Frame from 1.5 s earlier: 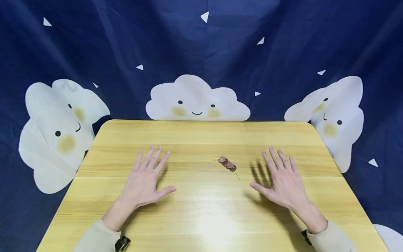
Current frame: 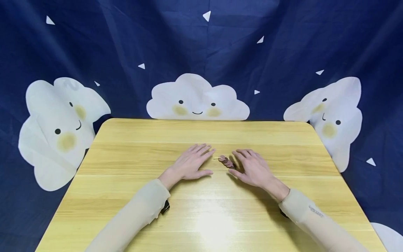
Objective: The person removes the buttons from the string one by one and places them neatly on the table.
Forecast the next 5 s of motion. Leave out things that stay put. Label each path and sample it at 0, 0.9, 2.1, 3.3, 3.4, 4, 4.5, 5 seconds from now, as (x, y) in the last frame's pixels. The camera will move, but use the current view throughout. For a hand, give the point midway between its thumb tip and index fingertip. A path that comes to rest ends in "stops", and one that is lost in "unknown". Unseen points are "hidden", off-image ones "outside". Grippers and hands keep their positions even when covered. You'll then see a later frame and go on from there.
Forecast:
pink round button: (222, 159) (222, 159) (221, 159) (216, 160) (216, 160) (214, 159) stops
right hand: (230, 161) (226, 161) (224, 162) (224, 162) (223, 162) (220, 162) stops

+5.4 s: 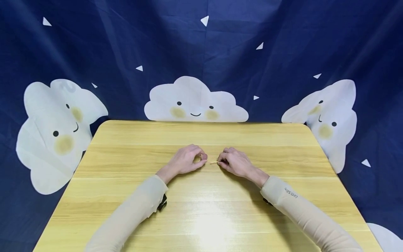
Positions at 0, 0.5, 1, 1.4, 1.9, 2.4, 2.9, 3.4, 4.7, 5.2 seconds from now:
pink round button: (204, 157) (189, 152) (178, 149) (172, 147) (173, 149) (173, 148) (173, 148) (174, 148) hidden (173, 148)
left hand: (204, 160) (189, 154) (177, 151) (171, 149) (171, 150) (172, 150) (172, 150) (172, 150) (189, 155) (202, 162)

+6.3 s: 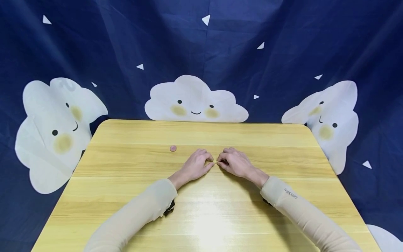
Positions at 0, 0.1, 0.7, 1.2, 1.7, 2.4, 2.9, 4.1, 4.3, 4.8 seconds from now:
dark brown round button: hidden hidden hidden (221, 164) (221, 163) (221, 163) (221, 163) (216, 162) (215, 162) (212, 161)
left hand: (213, 163) (213, 164) (211, 165) (211, 165) (212, 165) (219, 165) (221, 165) (216, 165) (214, 165) (211, 163)

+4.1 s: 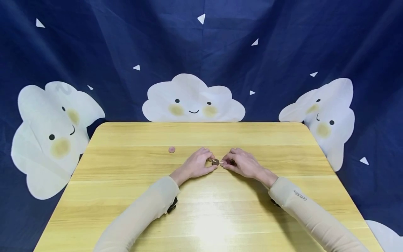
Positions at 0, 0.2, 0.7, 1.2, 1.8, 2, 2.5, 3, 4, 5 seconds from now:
dark brown round button: (215, 162) (214, 162) (211, 161) (208, 161) (206, 160) (203, 158) (193, 154) (185, 151) (180, 149) (179, 148)
left hand: (215, 165) (213, 165) (210, 164) (208, 164) (205, 163) (202, 162) (192, 156) (184, 153) (177, 151) (177, 151)

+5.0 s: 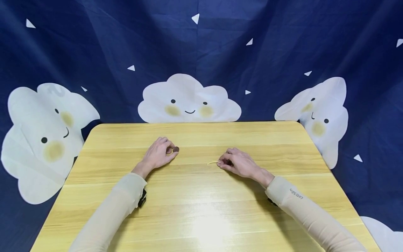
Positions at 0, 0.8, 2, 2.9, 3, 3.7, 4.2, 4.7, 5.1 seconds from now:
left hand: (173, 152) (174, 152) (203, 162) (212, 163) (212, 164) (212, 165) (212, 166) (215, 165) (217, 166)

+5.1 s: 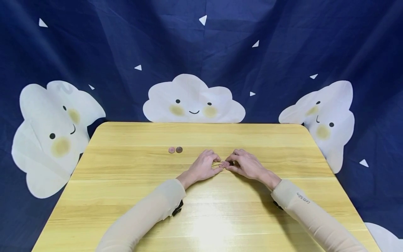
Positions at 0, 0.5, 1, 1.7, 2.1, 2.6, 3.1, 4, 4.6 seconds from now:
pink round button: (222, 165) (222, 165) (222, 164) (220, 164) (216, 164) (215, 163) (213, 160) (208, 158) (201, 154)
left hand: (221, 166) (221, 167) (221, 166) (219, 167) (217, 166) (215, 166) (213, 163) (209, 161) (201, 157)

